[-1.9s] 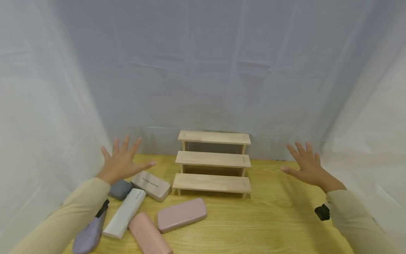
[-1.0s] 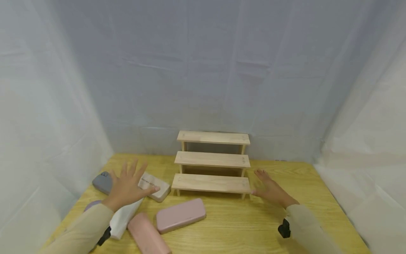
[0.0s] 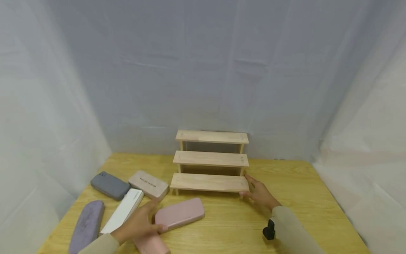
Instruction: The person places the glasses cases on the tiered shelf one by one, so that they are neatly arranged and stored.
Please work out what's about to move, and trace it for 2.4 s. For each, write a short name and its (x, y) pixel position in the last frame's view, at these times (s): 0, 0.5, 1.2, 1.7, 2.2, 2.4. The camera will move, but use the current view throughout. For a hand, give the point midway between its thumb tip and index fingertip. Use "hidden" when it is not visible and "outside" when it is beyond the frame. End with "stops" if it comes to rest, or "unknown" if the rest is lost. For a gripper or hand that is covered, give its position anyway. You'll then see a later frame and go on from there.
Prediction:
mauve pink rounded glasses case: (180, 214) (180, 214) (180, 214) (181, 213) (197, 181) (206, 168)
left hand: (160, 208) (162, 216) (162, 215) (164, 211) (179, 181) (188, 168)

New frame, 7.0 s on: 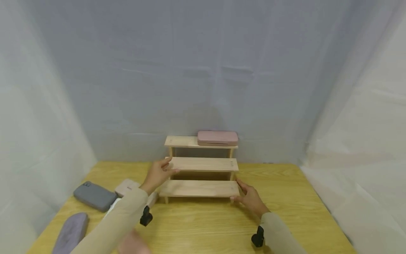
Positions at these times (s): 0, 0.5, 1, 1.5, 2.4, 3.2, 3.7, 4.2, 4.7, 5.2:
salmon pink flap glasses case: (133, 244) (133, 244) (133, 244) (133, 244) (141, 242) (151, 235) (151, 236) (152, 234) (156, 224) (175, 203)
left hand: (172, 161) (156, 174) (143, 194) (131, 221) (131, 230) (134, 229) (133, 230) (133, 230) (138, 223) (156, 202)

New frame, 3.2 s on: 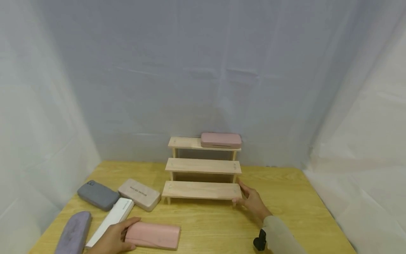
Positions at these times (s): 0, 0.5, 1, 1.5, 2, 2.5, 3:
salmon pink flap glasses case: (153, 236) (153, 236) (154, 234) (158, 225) (177, 203) (194, 186) (211, 171)
left hand: (136, 229) (135, 230) (136, 230) (140, 223) (159, 202) (176, 185) (192, 169)

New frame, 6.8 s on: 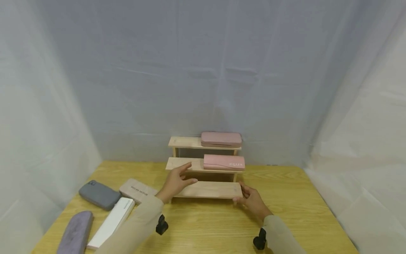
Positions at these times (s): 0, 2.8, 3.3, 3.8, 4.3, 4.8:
white glasses case: (112, 223) hidden hidden (115, 216) (138, 200) (161, 192)

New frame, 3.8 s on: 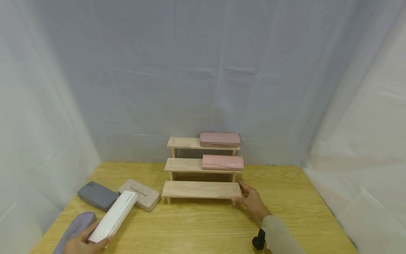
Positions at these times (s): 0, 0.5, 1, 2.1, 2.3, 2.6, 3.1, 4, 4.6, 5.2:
white glasses case: (114, 217) (137, 201) (160, 192) (211, 185) (217, 187) (219, 189) stops
left hand: (104, 225) (126, 208) (148, 198) (196, 186) (201, 186) (204, 187) (198, 181) (200, 183) (200, 182) (194, 181)

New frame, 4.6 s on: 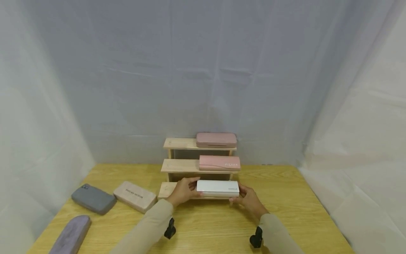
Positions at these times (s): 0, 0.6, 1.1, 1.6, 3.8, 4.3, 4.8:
left hand: (197, 183) (192, 182) (177, 185) (149, 194) unknown

